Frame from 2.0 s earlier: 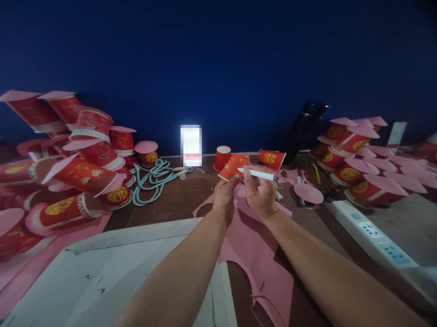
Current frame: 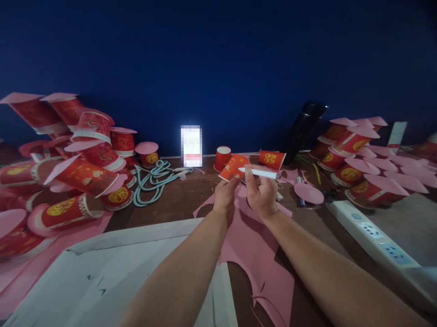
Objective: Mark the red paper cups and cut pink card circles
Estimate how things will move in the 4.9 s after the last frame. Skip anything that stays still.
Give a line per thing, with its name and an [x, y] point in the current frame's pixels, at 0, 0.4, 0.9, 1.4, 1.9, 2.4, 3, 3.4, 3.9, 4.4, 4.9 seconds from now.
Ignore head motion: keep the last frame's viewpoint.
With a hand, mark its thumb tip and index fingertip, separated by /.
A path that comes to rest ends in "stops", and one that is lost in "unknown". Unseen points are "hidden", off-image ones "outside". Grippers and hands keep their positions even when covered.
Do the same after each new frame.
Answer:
left hand: [240, 174]/[239, 169] [232, 173]/[231, 169] [231, 174]/[230, 171] [232, 174]/[231, 170] [233, 175]/[230, 171] [234, 175]/[232, 171] [234, 175]/[231, 171] [235, 173]/[233, 169] [235, 173]/[235, 172] [237, 174]/[233, 171] [235, 175]/[231, 169]

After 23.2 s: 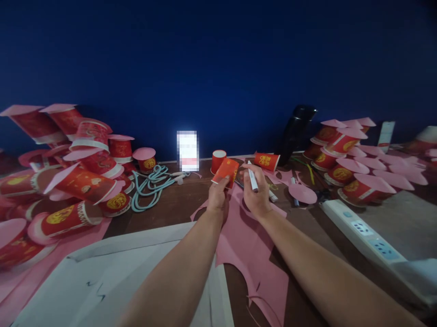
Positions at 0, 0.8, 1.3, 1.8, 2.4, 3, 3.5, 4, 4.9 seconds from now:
left hand: [230, 176]/[227, 171] [230, 180]/[230, 174] [231, 178]/[232, 171] [229, 176]/[229, 173] [231, 175]/[232, 174] [231, 176]/[232, 174] [230, 176]/[231, 173] [229, 175]/[229, 173] [219, 171]/[230, 167]
right hand: [245, 173]/[243, 166] [243, 170]/[244, 168] [243, 169]/[244, 168] [247, 175]/[243, 168] [244, 176]/[240, 173] [243, 177]/[238, 174] [242, 176]/[238, 174] [242, 176]/[238, 175] [234, 173]/[237, 167]

